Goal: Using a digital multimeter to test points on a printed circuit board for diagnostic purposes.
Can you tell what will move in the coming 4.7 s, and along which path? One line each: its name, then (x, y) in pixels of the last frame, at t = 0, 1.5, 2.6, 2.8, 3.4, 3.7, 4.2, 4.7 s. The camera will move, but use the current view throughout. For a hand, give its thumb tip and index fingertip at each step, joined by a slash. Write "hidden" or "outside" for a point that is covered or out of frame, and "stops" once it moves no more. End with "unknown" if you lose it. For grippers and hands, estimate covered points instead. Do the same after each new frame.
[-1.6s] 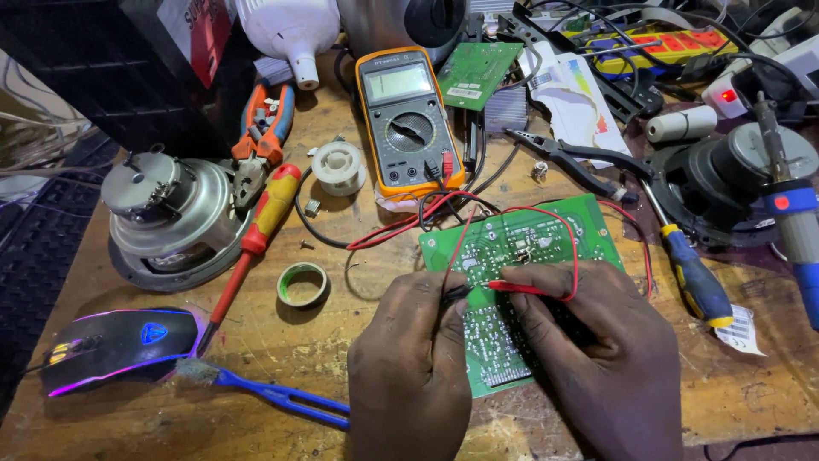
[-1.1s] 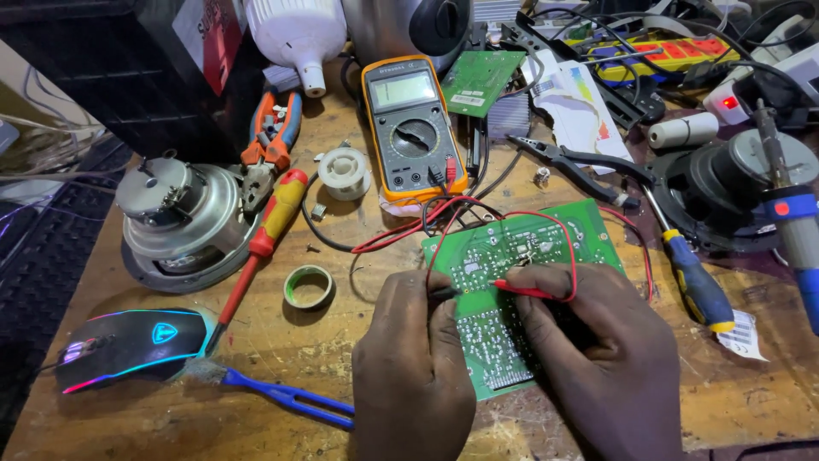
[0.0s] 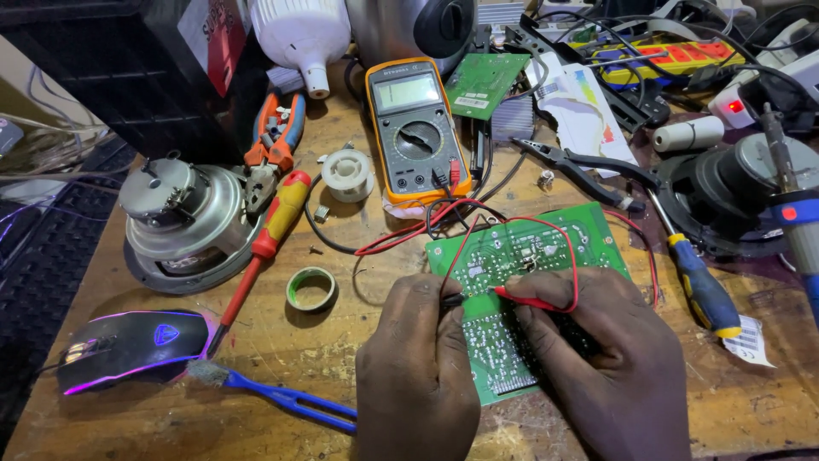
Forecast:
black multimeter probe: (450, 300) (455, 310) (459, 309) (460, 308) (466, 307) (471, 310) (471, 311) (464, 310)
left hand: (454, 309)/(459, 297) (459, 320)/(465, 301) (463, 322)/(468, 298) (464, 320)/(467, 299) (475, 318)/(477, 290) (475, 320)/(484, 298) (473, 321)/(483, 302) (468, 321)/(476, 301)
right hand: (519, 310)/(510, 293) (519, 330)/(509, 300) (525, 323)/(513, 297) (524, 322)/(516, 299) (534, 314)/(522, 293) stops

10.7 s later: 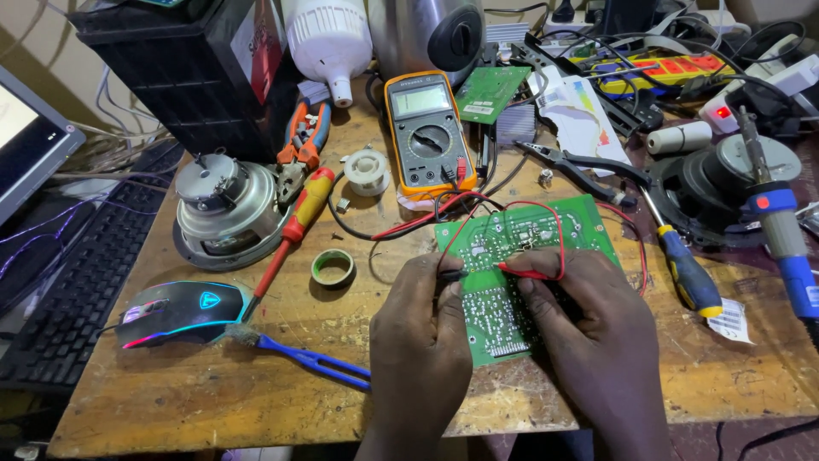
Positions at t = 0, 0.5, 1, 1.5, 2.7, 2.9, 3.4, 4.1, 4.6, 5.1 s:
red multimeter probe: (522, 271) (523, 272) (524, 272) (531, 282) (528, 283) (528, 283) (504, 294) (506, 289) (516, 289) (515, 290)
left hand: (450, 286)/(459, 270) (454, 288)/(462, 275) (456, 290)/(464, 272) (454, 296)/(467, 280) stops
right hand: (526, 284)/(511, 267) (525, 287)/(511, 269) (524, 282)/(514, 270) (534, 287)/(520, 280) (531, 286)/(518, 281) (530, 285)/(517, 281) (503, 302)/(496, 289) (504, 296)/(498, 282) (519, 293)/(509, 283) (520, 296)/(508, 286)

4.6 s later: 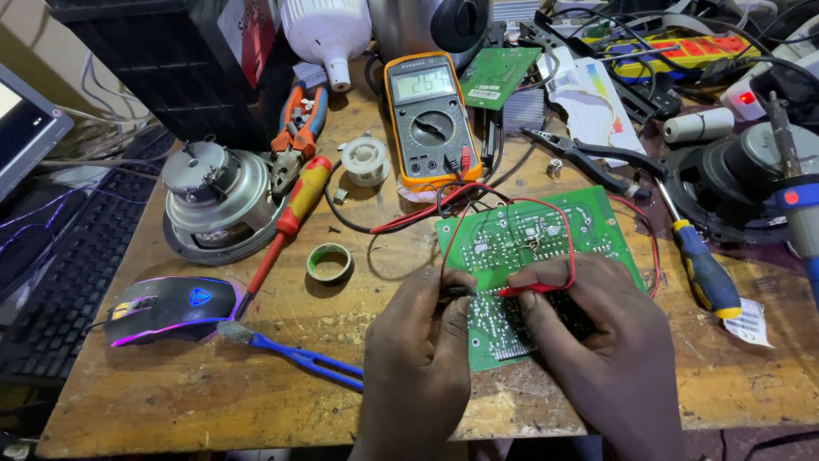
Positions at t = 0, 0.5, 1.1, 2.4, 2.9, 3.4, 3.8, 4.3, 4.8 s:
red multimeter probe: (523, 291) (522, 291) (521, 289) (526, 290) (527, 289) (540, 288) (541, 287) (514, 297) (514, 297)
right hand: (527, 296)/(515, 284) (527, 299)/(514, 287) (524, 298)/(511, 281) (530, 296)/(515, 284) (536, 298)/(518, 284) (547, 297)/(527, 283) (551, 298)/(530, 283) (513, 306)/(506, 294) (517, 304)/(507, 293)

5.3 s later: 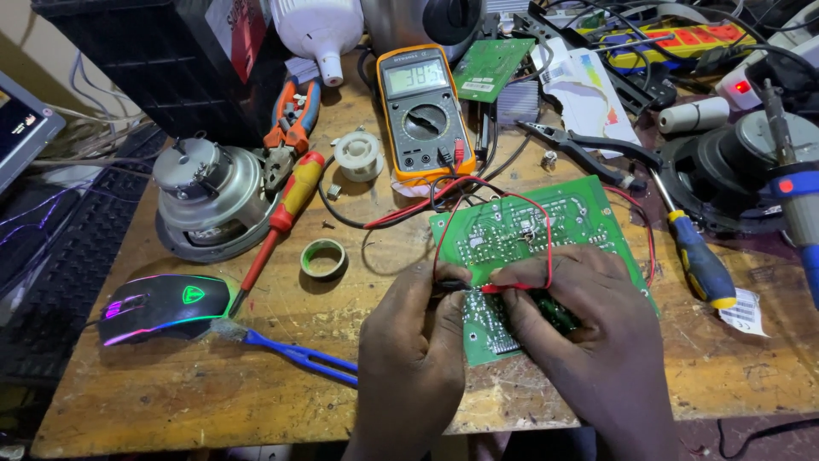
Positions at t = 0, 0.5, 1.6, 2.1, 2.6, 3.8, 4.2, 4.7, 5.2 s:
red multimeter probe: (504, 288) (506, 290) (520, 282) stops
right hand: (506, 296)/(499, 286) (506, 296)/(497, 285) (522, 290)/(509, 279) stops

